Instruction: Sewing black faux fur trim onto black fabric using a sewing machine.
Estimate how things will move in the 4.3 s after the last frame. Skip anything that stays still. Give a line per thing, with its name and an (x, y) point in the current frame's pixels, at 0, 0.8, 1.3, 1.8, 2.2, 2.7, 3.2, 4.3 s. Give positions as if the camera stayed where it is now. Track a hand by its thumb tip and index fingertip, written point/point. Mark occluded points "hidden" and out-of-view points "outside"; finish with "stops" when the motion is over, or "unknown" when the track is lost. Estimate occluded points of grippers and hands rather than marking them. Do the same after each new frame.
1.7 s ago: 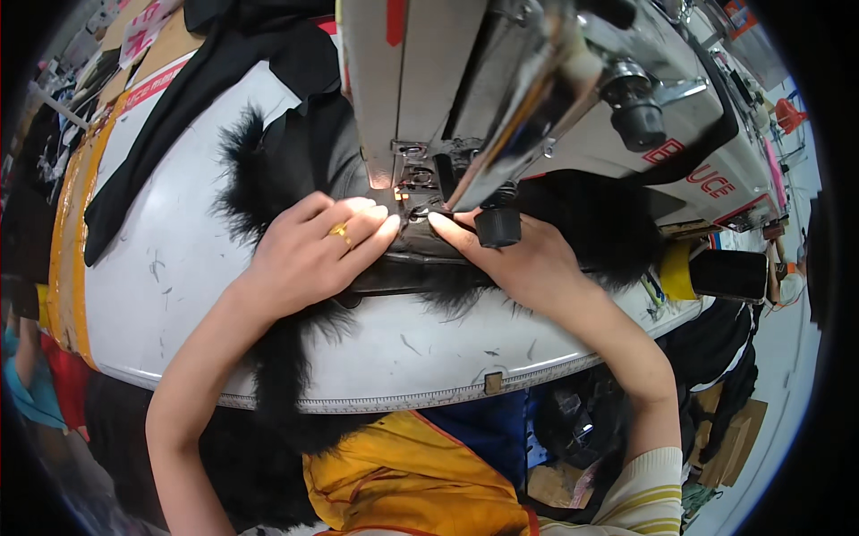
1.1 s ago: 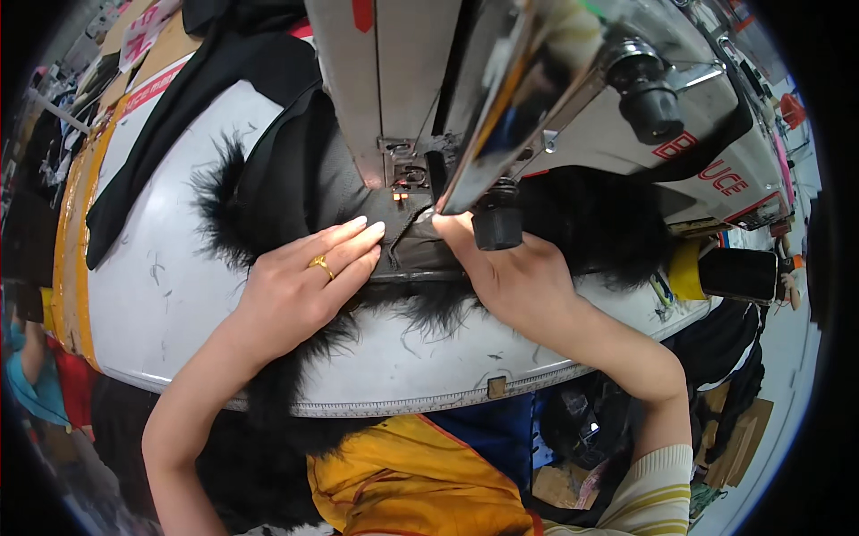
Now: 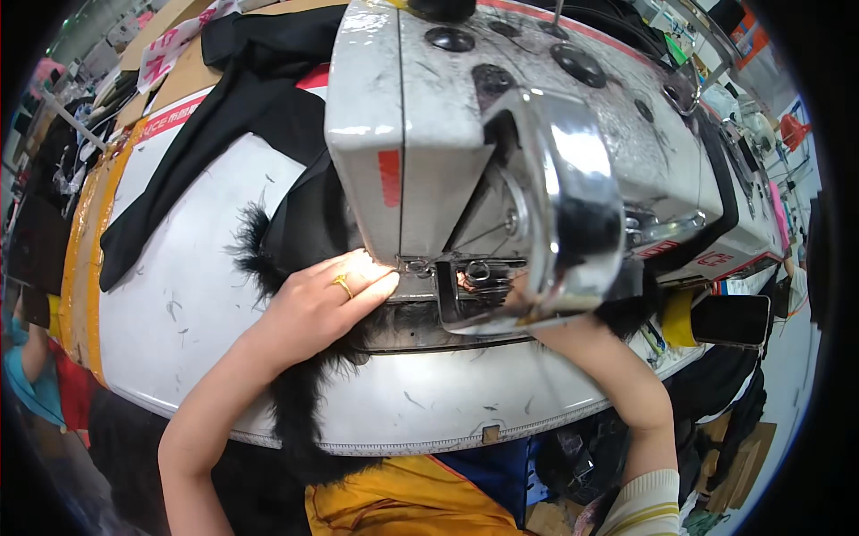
black garment with fur trim: (336, 234) (356, 211) (374, 253) (385, 277) (402, 277) (415, 269) (431, 290) (420, 287)
left hand: (366, 305)/(387, 281) (365, 283)/(385, 263) (348, 313)/(366, 289) (360, 307)/(382, 288) (370, 290)/(391, 276) (358, 289)/(368, 277) (356, 313)/(375, 295) (365, 294)/(390, 275)
right hand: (497, 291)/(484, 284) (490, 285)/(486, 276) (458, 328)/(426, 284) (497, 296)/(483, 281) (516, 284)/(494, 257) (513, 282)/(486, 252) (517, 329)/(483, 295) (505, 284)/(499, 272)

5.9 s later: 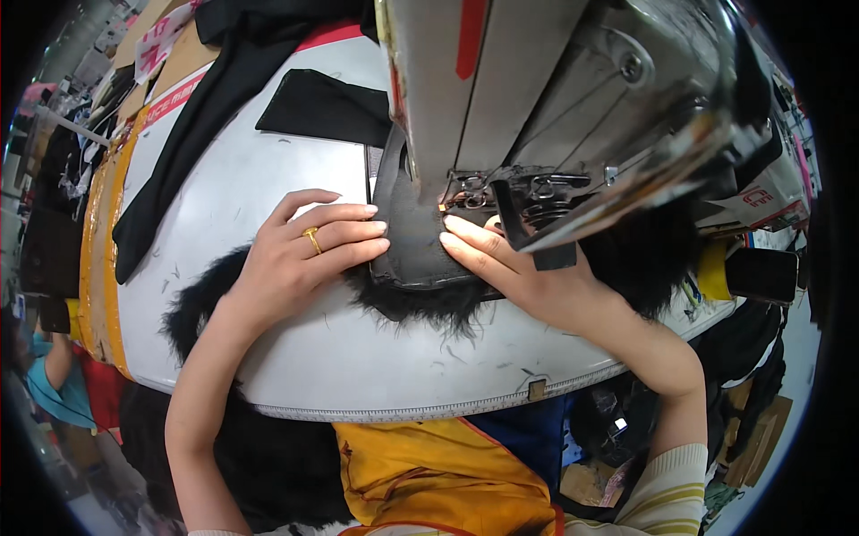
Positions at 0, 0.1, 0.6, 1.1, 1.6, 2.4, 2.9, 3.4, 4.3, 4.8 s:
black garment with fur trim: (423, 241) (421, 251) (467, 244) (468, 244) (470, 237) (532, 253) (543, 240) (528, 247) (572, 264) (595, 257)
long black faux fur strip: (195, 315) (195, 315) (195, 315) (195, 315) (195, 315) (297, 338) (480, 348) (498, 381) stops
left hand: (349, 255)/(373, 245) (359, 270)/(373, 257) (392, 248)/(414, 234) (397, 241)/(425, 224) (400, 235)/(424, 221) (402, 254)/(417, 221) (396, 261)/(427, 247) (406, 270)/(427, 252) (404, 239)/(430, 229) (405, 233)/(422, 223)
right hand: (490, 266)/(450, 240) (484, 273)/(443, 249) (541, 235)/(511, 218) (557, 241)/(544, 229) (550, 232)/(534, 221) (376, 278)/(363, 260) (476, 259)/(462, 239) (540, 334)/(510, 310) (500, 248)/(494, 236) (511, 239)/(512, 240)

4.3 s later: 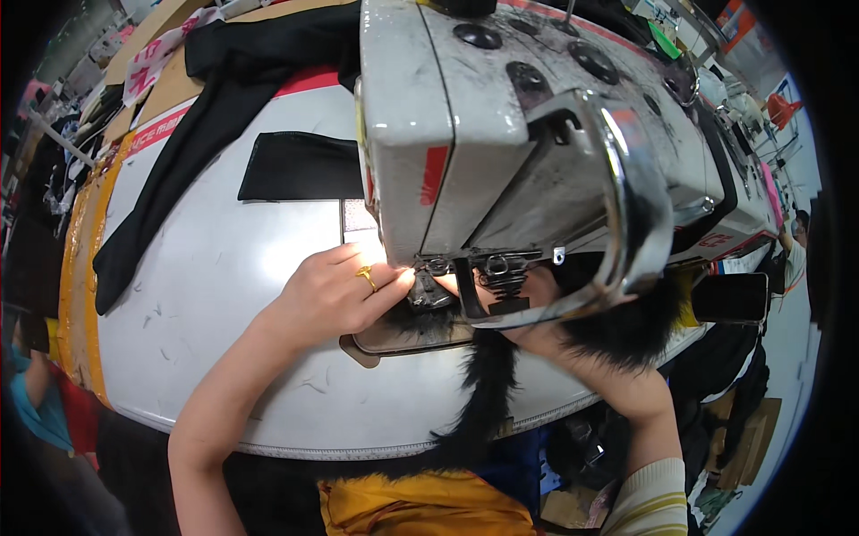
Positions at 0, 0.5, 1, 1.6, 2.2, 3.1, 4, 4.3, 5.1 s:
black garment with fur trim: (537, 308) (559, 301) (514, 293) (508, 304) (512, 320) (503, 334) (524, 328) (450, 274) (169, 126)
long black faux fur strip: (476, 415) (476, 415) (401, 458) (329, 411) (346, 444) (347, 469) (451, 480) stops
small thread snips: hidden hidden (655, 324) (657, 311) (380, 324) (394, 375) (666, 356) hidden hidden
left hand: (377, 289)/(401, 280) (377, 283)/(394, 274) (336, 344)/(331, 280) (330, 308)/(336, 296) (352, 329)/(351, 322) (348, 363)/(346, 348) (430, 422)/(437, 372) (362, 262)/(379, 246) (45, 163)/(48, 162)
right hand: (468, 295)/(463, 283) (478, 286)/(479, 288) (390, 384)/(366, 347) (652, 328)/(655, 310) (409, 318)/(393, 339) (418, 383)/(425, 398) (510, 406)/(478, 374) (500, 310)/(460, 269) (355, 28)/(339, 1)

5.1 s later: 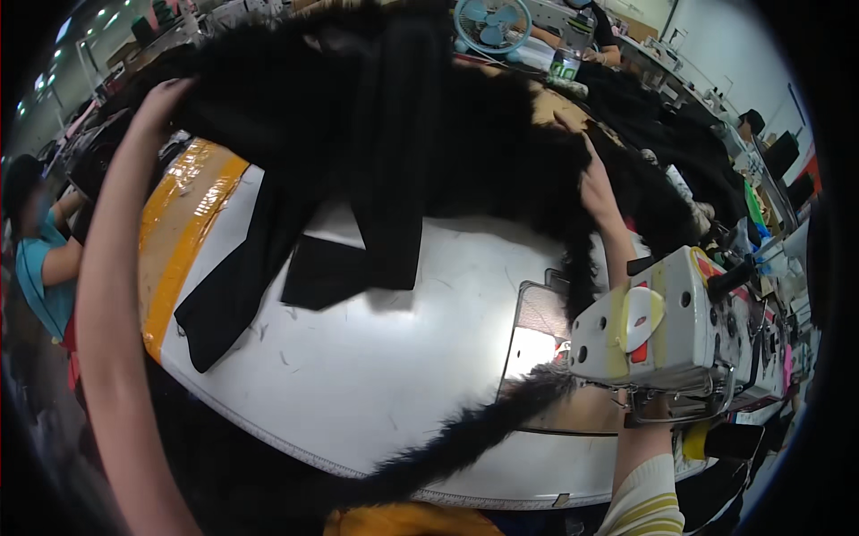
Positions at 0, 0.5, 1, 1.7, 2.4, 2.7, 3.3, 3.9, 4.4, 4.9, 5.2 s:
black garment with fur trim: (369, 141) (422, 163) (419, 170) (364, 156) (377, 175) (372, 168) stops
long black faux fur strip: (463, 435) (509, 509) (455, 524) hidden hidden hidden hidden hidden hidden hidden hidden
short black faux fur strip: hidden hidden hidden hidden hidden hidden hidden (613, 151) (617, 149) (675, 150) (671, 218)
left hand: (192, 81)/(192, 82) (295, 193)/(330, 174) (488, 256)/(544, 193) (242, 199)/(237, 182) (430, 246)/(452, 227) (424, 243)/(448, 233) (427, 241)/(449, 233) (420, 238)/(443, 233) (419, 241)/(442, 238) (417, 236)/(441, 233) (417, 227)/(437, 224)
right hand: (567, 151)/(560, 118) (611, 453)/(591, 459) outside (489, 175)/(508, 130) (642, 185)/(654, 164) (644, 233)/(651, 218) (641, 267)/(654, 230) (654, 256)/(653, 231) (635, 169)/(636, 146) (688, 172)/(695, 160) (658, 244)/(656, 235)

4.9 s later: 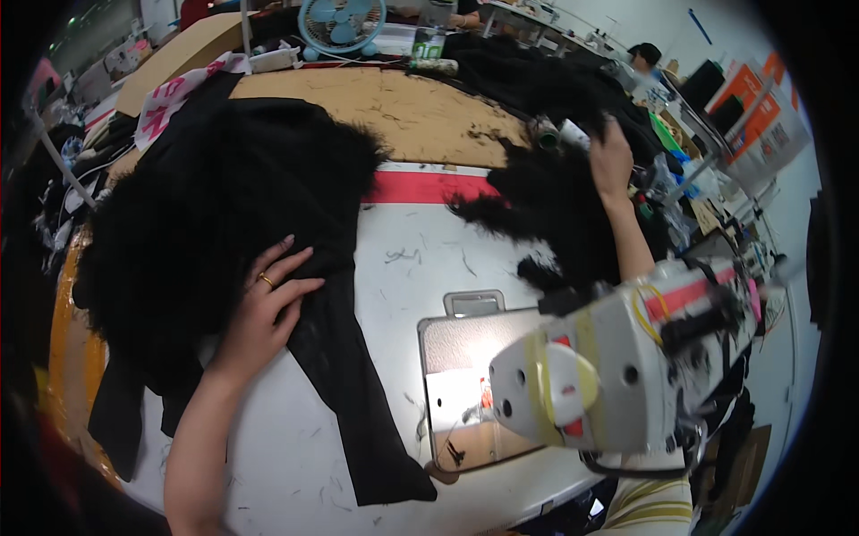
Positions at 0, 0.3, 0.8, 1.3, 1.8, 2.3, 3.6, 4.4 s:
short black faux fur strip: (570, 107) (580, 183) (572, 340) (556, 329) (609, 348) (598, 344) (572, 356) (568, 345)
left hand: (292, 299)/(316, 289) (290, 287)/(310, 278) (328, 342)/(359, 306) (441, 315)/(446, 294) (380, 322)/(389, 300) (423, 462)/(460, 446) (457, 419)/(461, 406) (457, 385)/(445, 375)
right hand: (590, 126)/(596, 111) (572, 215)/(566, 205) (561, 343)/(550, 335) (575, 337)/(572, 324) (564, 372)/(557, 356) (520, 424)/(496, 418) (485, 398)/(492, 377) (499, 367)/(501, 361)

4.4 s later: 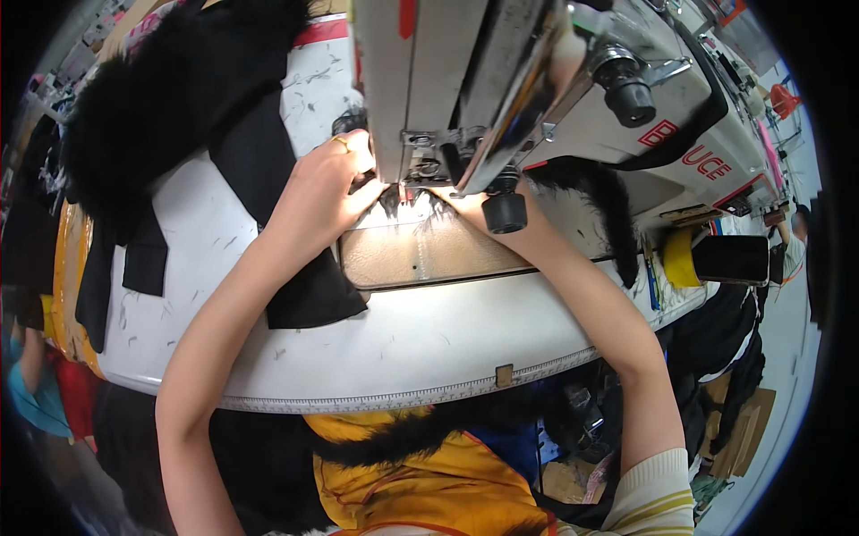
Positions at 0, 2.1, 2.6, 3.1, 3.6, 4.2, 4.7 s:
short black faux fur strip: (537, 174) (559, 161) (566, 165) stops
small thread snips: (650, 275) (650, 275) (650, 275) (650, 275) (650, 275) (650, 272) (514, 317)
left hand: (382, 192)/(367, 180) (250, 175)/(227, 154) (442, 297)/(437, 290) (433, 340)/(428, 328) (337, 205)/(358, 192) (425, 283)/(435, 276) (406, 285)/(409, 281)
right hand: (456, 198)/(459, 193) (465, 181)/(473, 170) (471, 225)/(445, 213) (382, 195)/(354, 210) (422, 156)/(415, 164) (644, 287)/(652, 263) (511, 327)/(510, 295)

